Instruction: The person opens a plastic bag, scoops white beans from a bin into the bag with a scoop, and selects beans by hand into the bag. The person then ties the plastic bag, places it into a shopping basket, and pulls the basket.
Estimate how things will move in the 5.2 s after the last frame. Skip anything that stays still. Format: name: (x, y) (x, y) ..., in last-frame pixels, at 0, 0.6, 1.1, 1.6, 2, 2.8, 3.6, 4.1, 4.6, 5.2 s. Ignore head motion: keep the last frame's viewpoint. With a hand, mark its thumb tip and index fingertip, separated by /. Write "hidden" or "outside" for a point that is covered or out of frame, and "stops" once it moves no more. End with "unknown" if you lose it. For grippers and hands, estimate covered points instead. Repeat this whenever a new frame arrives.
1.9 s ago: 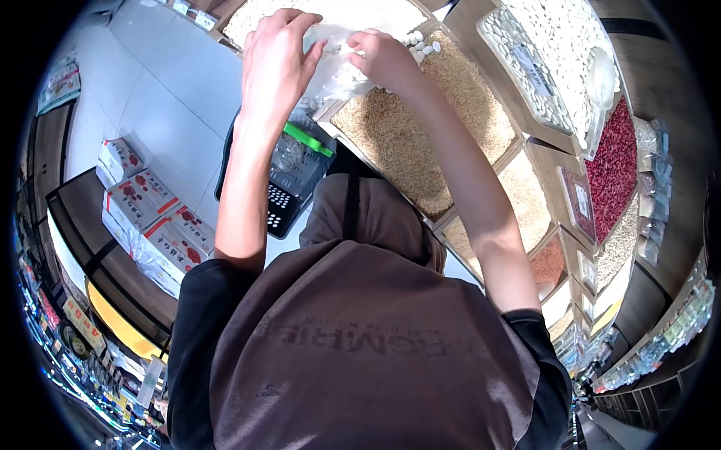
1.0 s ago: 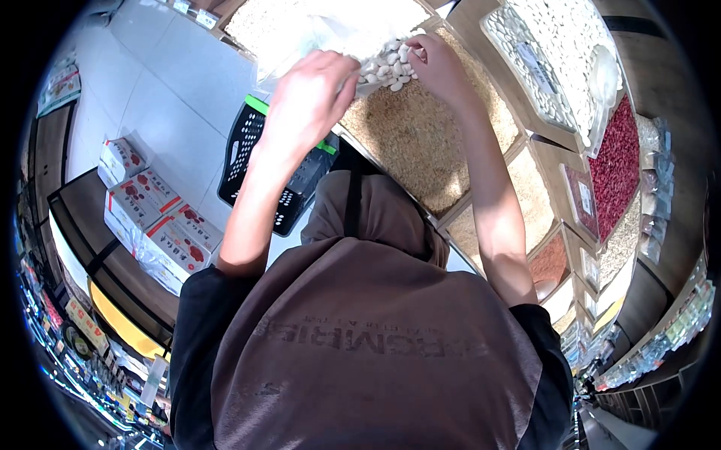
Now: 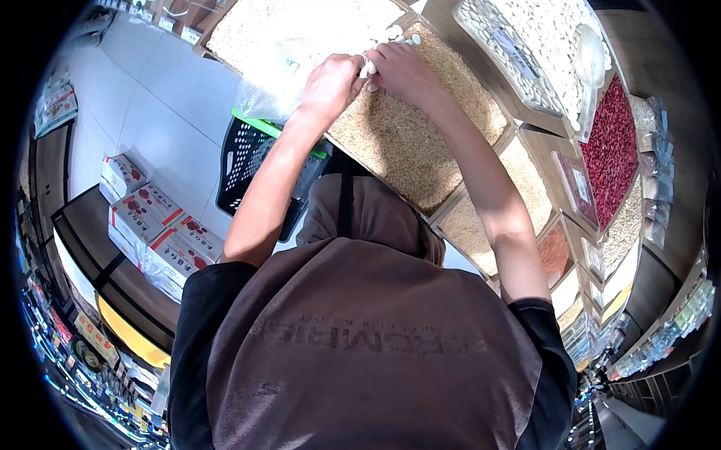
clear plastic bag: (287, 74) (287, 74) (287, 74) (301, 87) (291, 75) (292, 68) (315, 70) (311, 71) (312, 74) (316, 101)
left hand: (362, 78)/(360, 67) (368, 76)/(362, 74) (306, 69)/(310, 64) (270, 39)/(252, 22) (257, 44)/(250, 46) (313, 98)/(309, 84) (283, 67)/(277, 40) (279, 26)/(271, 23) (266, 32)/(257, 33) (320, 72)/(322, 54)
right hand: (374, 78)/(370, 56) (383, 77)/(381, 63) (396, 81)/(401, 73) (293, 61)/(295, 57) (331, 60)/(331, 49) (327, 69)/(318, 55) (342, 57)/(357, 64) (346, 80)/(356, 90) (371, 83)/(373, 89) (358, 91)/(359, 89)

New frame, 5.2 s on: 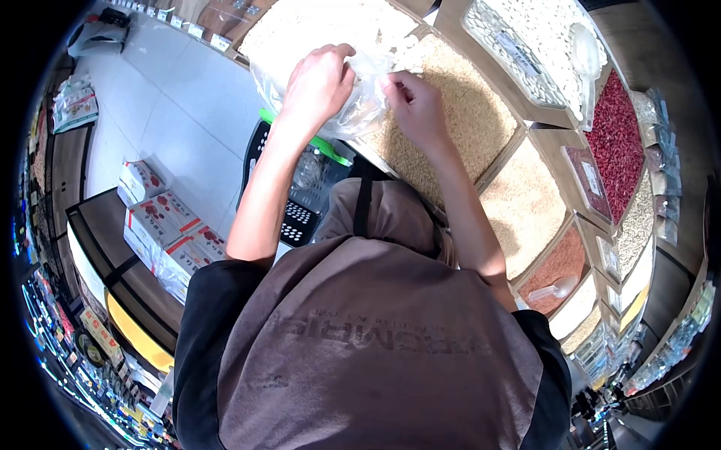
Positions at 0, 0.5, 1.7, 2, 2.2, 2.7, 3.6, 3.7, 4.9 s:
clear plastic bag: (344, 96) (335, 81) (314, 70) stops
handful of white beans: hidden hidden hidden (391, 99) (378, 117) (372, 122) (377, 132) (373, 131) (385, 127)
left hand: (349, 65)/(350, 51) (324, 59)/(326, 47) (397, 103)/(412, 111) (382, 84)/(402, 89) (378, 102)/(390, 112) (370, 107)/(382, 113) (375, 112)/(386, 120) (371, 113)/(382, 120) (382, 108)/(402, 111)
right hand: (383, 82)/(383, 83) (372, 85)/(370, 88) (392, 26)/(395, 24) (398, 71)/(404, 65) (383, 74)/(392, 56) (400, 69)/(404, 62) (397, 83)/(397, 70) (402, 84)/(403, 74) (414, 88)/(416, 84)

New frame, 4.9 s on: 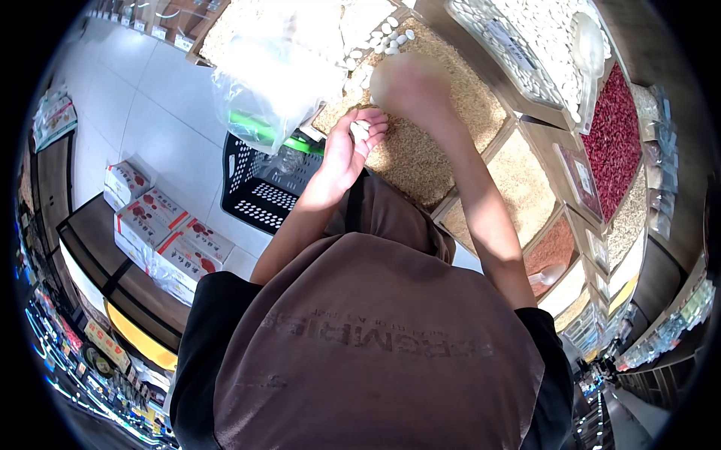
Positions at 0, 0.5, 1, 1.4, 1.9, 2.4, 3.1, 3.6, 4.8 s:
handful of white beans: (359, 130) (358, 127) (359, 132) (352, 141) (348, 144) (353, 138) (365, 130) (377, 121) (375, 111)
left hand: (355, 110)/(378, 111) (352, 109)/(372, 105) (351, 115)/(369, 113) (345, 115)/(350, 134) (345, 115)/(349, 131) (348, 113)/(365, 115) (362, 103)/(372, 116) (385, 96)/(395, 97) (376, 88)/(384, 99)
right hand: (391, 84)/(393, 78) (387, 86)/(387, 79) (392, 88)/(397, 82) (376, 104)/(375, 94) (386, 106)/(391, 100) (378, 121)/(382, 112) (405, 93)/(416, 91) (410, 104)/(419, 100) (414, 84)/(424, 79)

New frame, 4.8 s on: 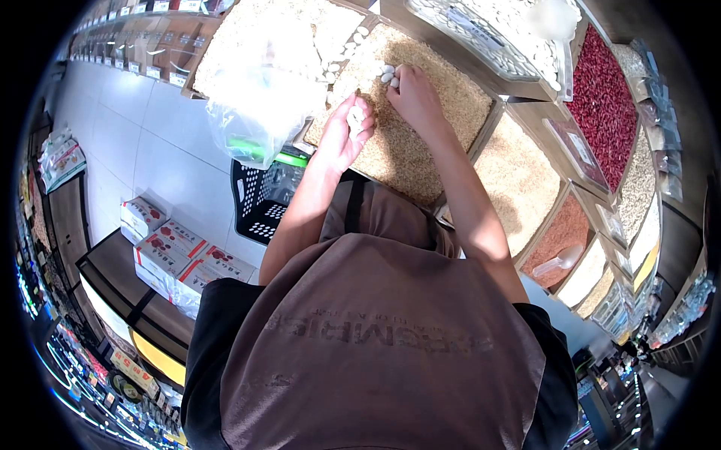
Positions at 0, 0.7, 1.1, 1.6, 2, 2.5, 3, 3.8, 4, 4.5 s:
handful of white beans: (356, 117) (356, 121) (347, 128) (334, 134) (346, 117) (341, 126) (344, 116) stops
left hand: (353, 95)/(362, 105) (345, 99)/(370, 94) (339, 99)/(344, 118) (334, 108)/(337, 125) (342, 92)/(363, 93) (345, 94)/(341, 119) (341, 93)/(351, 100) (345, 103)/(347, 120) (343, 101)/(349, 116) (347, 99)/(353, 110)
right hand: (392, 86)/(400, 79) (385, 84)/(392, 82) (360, 52)/(366, 46) (331, 41)/(334, 42) (344, 67)/(349, 64) (332, 57)/(332, 49) (343, 93)/(346, 85) (328, 70)/(329, 71) (333, 65)/(333, 62) (333, 64)/(338, 54)

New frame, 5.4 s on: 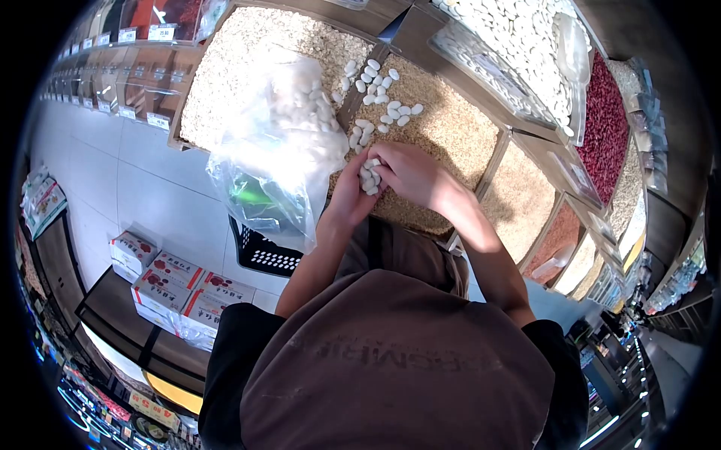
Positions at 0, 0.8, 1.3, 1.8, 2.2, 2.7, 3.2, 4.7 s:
clear plastic bag: (279, 151) (279, 151) (279, 151) (279, 151) (279, 151) (282, 157) (284, 160) (277, 171)
handful of white beans: (370, 177) (364, 188) (368, 188) (374, 179) (372, 236) (255, 198) hidden hidden
left hand: (362, 153)/(380, 151) (364, 159)/(367, 181) (361, 159)/(384, 169) (362, 151)/(387, 149) (356, 205)/(368, 222) (234, 182)/(250, 172) (250, 119)/(259, 109) (373, 143)/(368, 134)
right hand: (377, 169)/(374, 157) (363, 129)/(356, 111) (363, 88)/(359, 81) (379, 157)/(376, 145) (391, 203)/(395, 173) (318, 169)/(316, 157) (362, 141)/(358, 137) (402, 98)/(399, 89)

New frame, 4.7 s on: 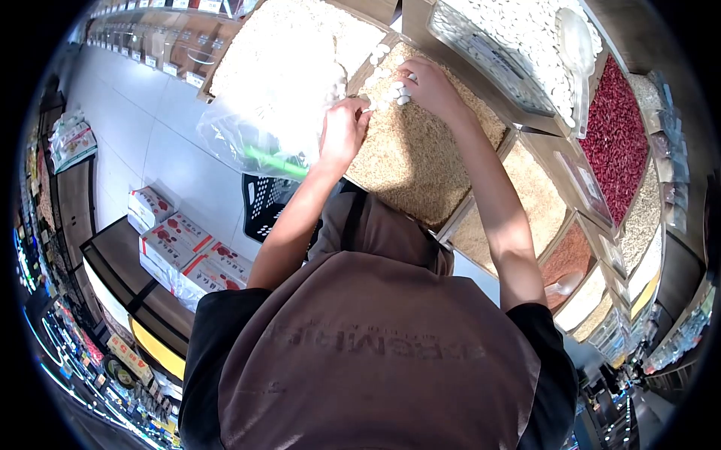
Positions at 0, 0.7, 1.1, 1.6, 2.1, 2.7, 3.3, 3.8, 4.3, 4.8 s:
handful of white beans: hidden (374, 151) (370, 152) (372, 159) (358, 176) (352, 171) (338, 172) (351, 165) (346, 173) (345, 167)
left hand: (369, 113)/(366, 105) (377, 124)/(381, 137) (372, 126)/(384, 135) (375, 133)/(389, 141) (360, 146)/(374, 154) (351, 145)/(366, 151) (337, 151)/(343, 158) (345, 140)/(355, 146) (342, 144)/(345, 162) (346, 140)/(351, 154)
right hand: (401, 77)/(401, 69) (400, 102)/(401, 88) (395, 93)/(396, 87) (400, 95)/(400, 90) (359, 129)/(359, 117) (364, 138)/(366, 128) (347, 124)/(343, 102) (358, 148)/(359, 134) (362, 121)/(358, 113) (362, 121)/(361, 113)

